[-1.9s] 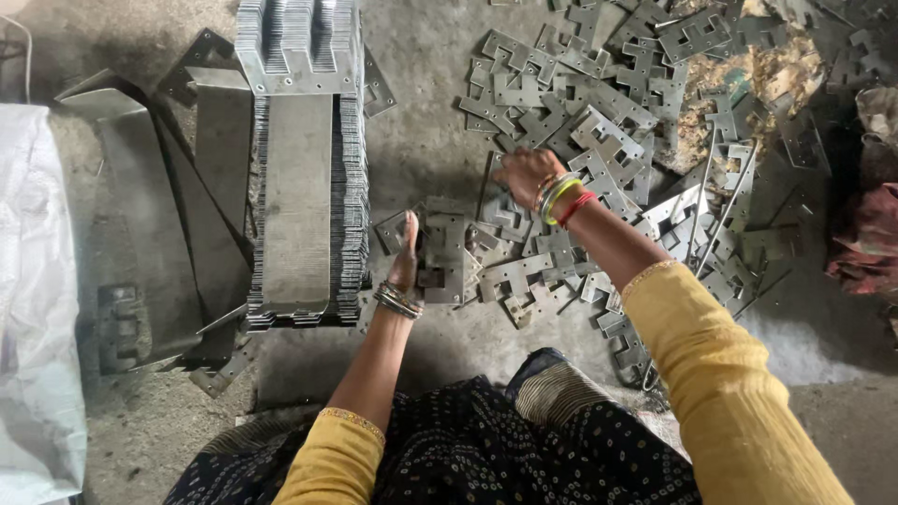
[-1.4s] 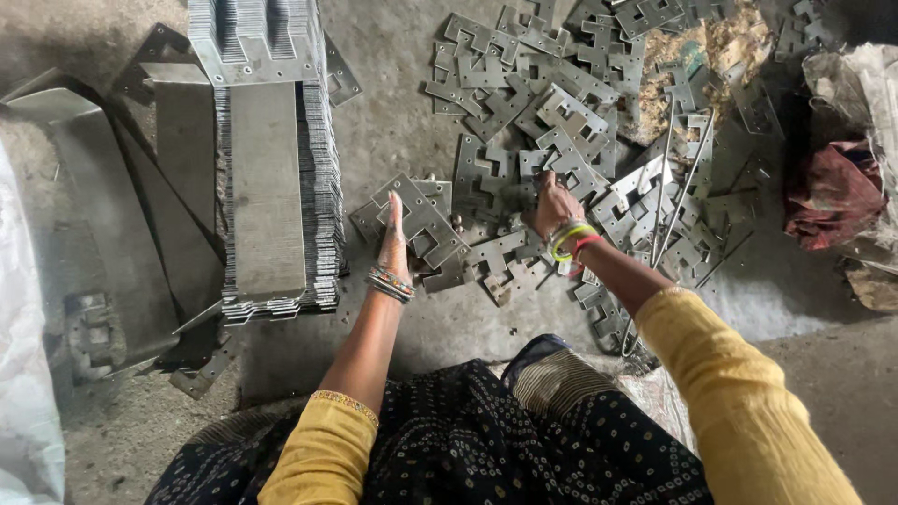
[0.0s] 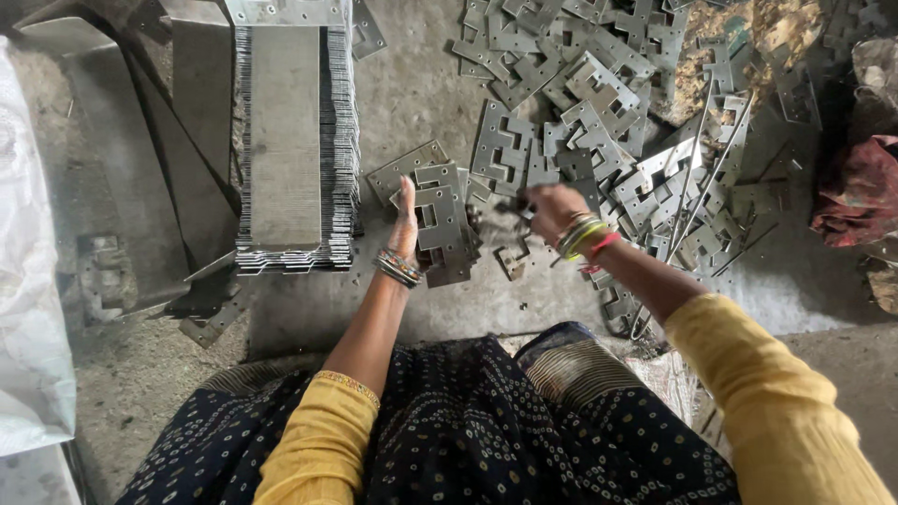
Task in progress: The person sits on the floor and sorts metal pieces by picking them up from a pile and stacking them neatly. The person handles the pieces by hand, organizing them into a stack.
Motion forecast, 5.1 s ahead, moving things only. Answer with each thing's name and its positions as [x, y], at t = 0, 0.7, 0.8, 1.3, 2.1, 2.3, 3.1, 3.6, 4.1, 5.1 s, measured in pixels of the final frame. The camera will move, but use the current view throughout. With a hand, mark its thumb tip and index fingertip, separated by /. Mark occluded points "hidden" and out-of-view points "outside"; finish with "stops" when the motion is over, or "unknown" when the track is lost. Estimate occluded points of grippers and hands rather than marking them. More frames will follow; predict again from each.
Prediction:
bunch of E-shaped metal plates: [439, 224] [443, 232] [442, 231] [449, 232] [441, 234] [449, 230] [436, 239] [454, 241] [455, 229] [447, 242]
left hand: [395, 188]/[410, 174] [413, 196]/[414, 191] [414, 201]/[428, 199] [417, 196]/[435, 195] [415, 201]/[422, 195] [427, 207]/[453, 208] [394, 204]/[409, 197] [431, 208]/[461, 213] [441, 209]/[470, 207] [423, 211]/[438, 212]
right hand: [529, 212]/[515, 194] [534, 237]/[528, 222] [531, 224]/[527, 205] [581, 190]/[589, 168] [546, 215]/[552, 203] [547, 218]/[541, 193] [597, 183]/[592, 146] [579, 169]/[577, 143] [579, 183]/[569, 149] [507, 174]/[529, 138]

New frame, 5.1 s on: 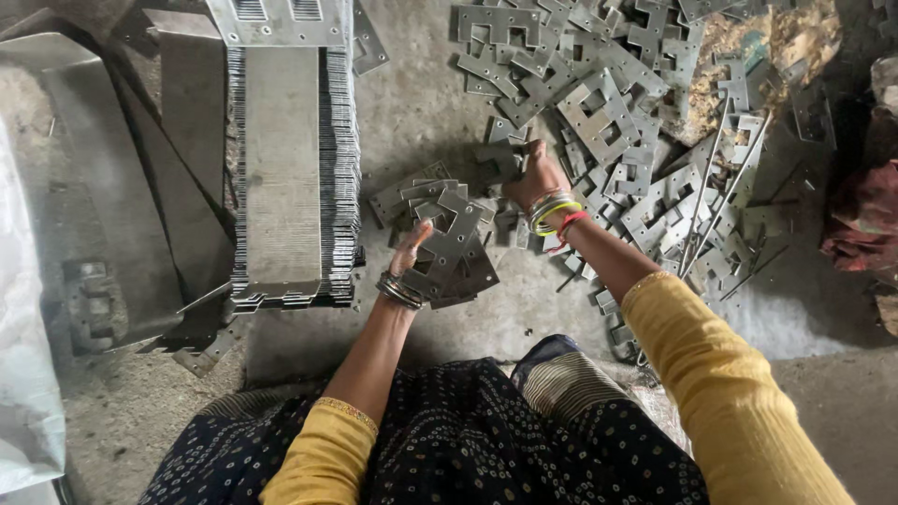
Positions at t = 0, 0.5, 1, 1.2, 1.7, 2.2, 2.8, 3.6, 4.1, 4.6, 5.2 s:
bunch of E-shaped metal plates: [449, 250] [438, 240] [428, 230] [440, 226] [352, 48] [302, 46] [300, 78] [278, 57] [278, 57] [278, 57] hidden
bunch of E-shaped metal plates: hidden hidden hidden hidden hidden hidden hidden [429, 165] [439, 152] [452, 176] [467, 197]
dull E-shaped metal plate: [407, 192] [407, 192] [407, 192] [407, 192] [407, 192] [407, 192] [407, 192] [429, 165] hidden hidden hidden
grey E-shaped metal plate: [502, 146] [506, 160] [493, 126] [468, 187] hidden hidden hidden hidden hidden hidden hidden
left hand: [424, 220]/[439, 221] [395, 206]/[443, 209] [389, 216]/[433, 208] [419, 212]/[439, 201] [351, 103]/outside outside outside [430, 181]/[418, 152] [427, 149]/[418, 140] [455, 204]/[423, 159] [479, 195]/[464, 175]
right hand: [510, 183]/[532, 147] [526, 167]/[488, 147] [526, 148]/[517, 120] [479, 204]/[477, 136] [380, 46]/outside [331, 83]/outside [348, 111]/outside [470, 235]/[461, 216] [487, 203]/[491, 189] [479, 267]/[467, 258] [591, 242]/[605, 221]

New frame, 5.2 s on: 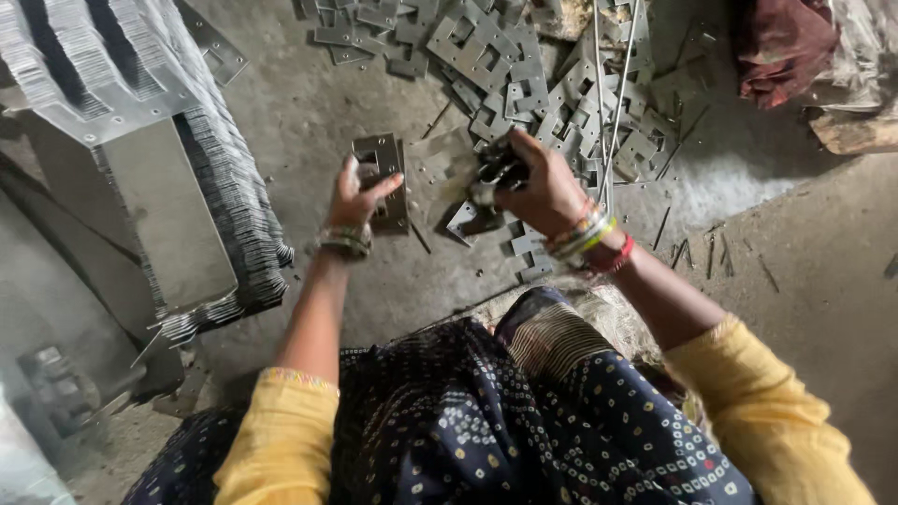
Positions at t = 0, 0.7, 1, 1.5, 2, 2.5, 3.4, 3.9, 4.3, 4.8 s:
bunch of E-shaped metal plates: [380, 182] [436, 233] [445, 230] [447, 230] [423, 238] [412, 247] [405, 238] [427, 239] [429, 228] [431, 235]
left hand: [389, 177]/[372, 162] [414, 183]/[434, 191] [440, 208]/[425, 187] [443, 200]/[439, 189] [436, 226]/[424, 203] [429, 235]/[417, 217] [419, 225]/[415, 217] [411, 208]/[423, 210] [419, 191]/[441, 196] [418, 196]/[446, 206]
right hand: [495, 190]/[504, 164] [524, 214]/[528, 183] [548, 186]/[548, 173] [591, 204]/[592, 181] [538, 208]/[546, 191] [478, 226]/[507, 197] [518, 222]/[527, 206] [521, 208]/[524, 186] [549, 188]/[548, 165] [555, 163]/[580, 142]

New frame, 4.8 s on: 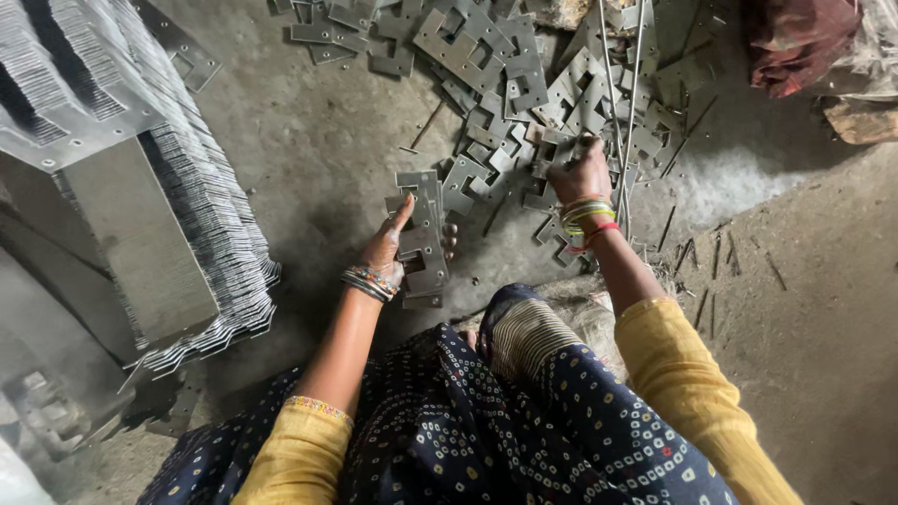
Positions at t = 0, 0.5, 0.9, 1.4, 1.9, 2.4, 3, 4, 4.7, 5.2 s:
bunch of E-shaped metal plates: [421, 238] [418, 234] [414, 237] [409, 245] [399, 235] [381, 237] [382, 233] [370, 235] [368, 237] [391, 240]
left hand: [407, 199]/[437, 208] [400, 198]/[430, 207] [402, 202]/[428, 209] [404, 211]/[421, 210] [371, 201]/[388, 198] [339, 216]/[363, 204] [377, 207]/[370, 199] [366, 208]/[346, 208] [368, 219]/[355, 210] [340, 215]/[364, 209]
right hand: [553, 161]/[579, 140] [529, 178]/[534, 151] [546, 146]/[544, 133] [514, 181]/[493, 166] [500, 201]/[504, 190] [472, 180]/[451, 171] [519, 161]/[537, 133] [452, 277]/[444, 262] [464, 251]/[459, 231] [466, 186]/[475, 157]

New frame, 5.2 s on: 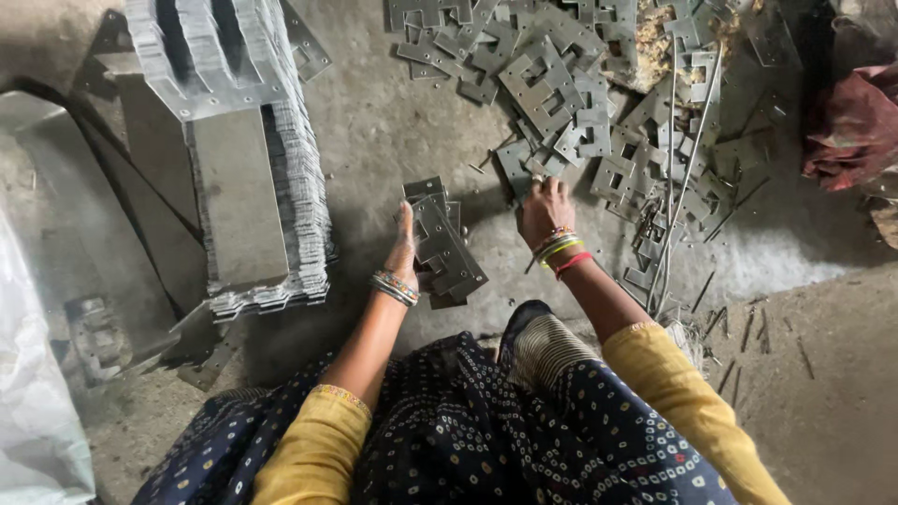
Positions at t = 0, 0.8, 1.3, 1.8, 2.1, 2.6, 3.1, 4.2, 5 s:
bunch of E-shaped metal plates: [441, 244] [449, 238] [459, 235] [444, 236] [433, 247] [429, 236] [424, 241] [441, 237] [437, 228]
E-shaped metal plate: [542, 86] [542, 86] [546, 83] [503, 137] [508, 143] [468, 217] hidden hidden hidden
left hand: [402, 212]/[418, 211] [441, 221]/[440, 213] [445, 213]/[457, 215] [429, 225]/[435, 222] [413, 231]/[429, 228] [405, 222]/[418, 219] [391, 216]/[402, 214] [433, 220]/[440, 214] [431, 219]/[439, 214]
right hand: [521, 207]/[534, 181] [605, 151]/[610, 139] [537, 120]/[553, 82] [511, 168]/[517, 145] [521, 157]/[522, 149] [492, 223]/[486, 202] [488, 166]/[510, 116] [561, 192]/[579, 159] [524, 206]/[546, 175]

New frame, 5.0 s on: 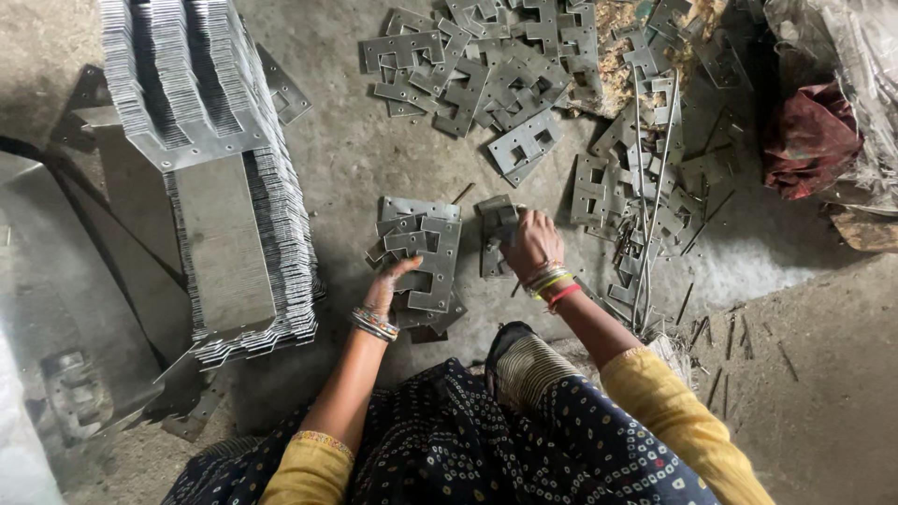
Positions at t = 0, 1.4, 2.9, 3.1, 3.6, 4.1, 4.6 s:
bunch of E-shaped metal plates: [420, 267] [414, 268] [187, 169] [198, 161] [210, 155] [202, 116] [205, 119]
left hand: [413, 258]/[421, 252] [390, 253]/[405, 252] [203, 213]/[29, 132] [202, 199]/[45, 132] [209, 192]/[107, 133] [203, 167]/[129, 135] [196, 162]/[104, 99]
right hand: [503, 240]/[522, 209] [545, 217]/[536, 198] [254, 194]/[249, 134] [251, 199]/[282, 118] [238, 201]/[268, 101] [244, 164]/[280, 78] [285, 133]/[293, 44]

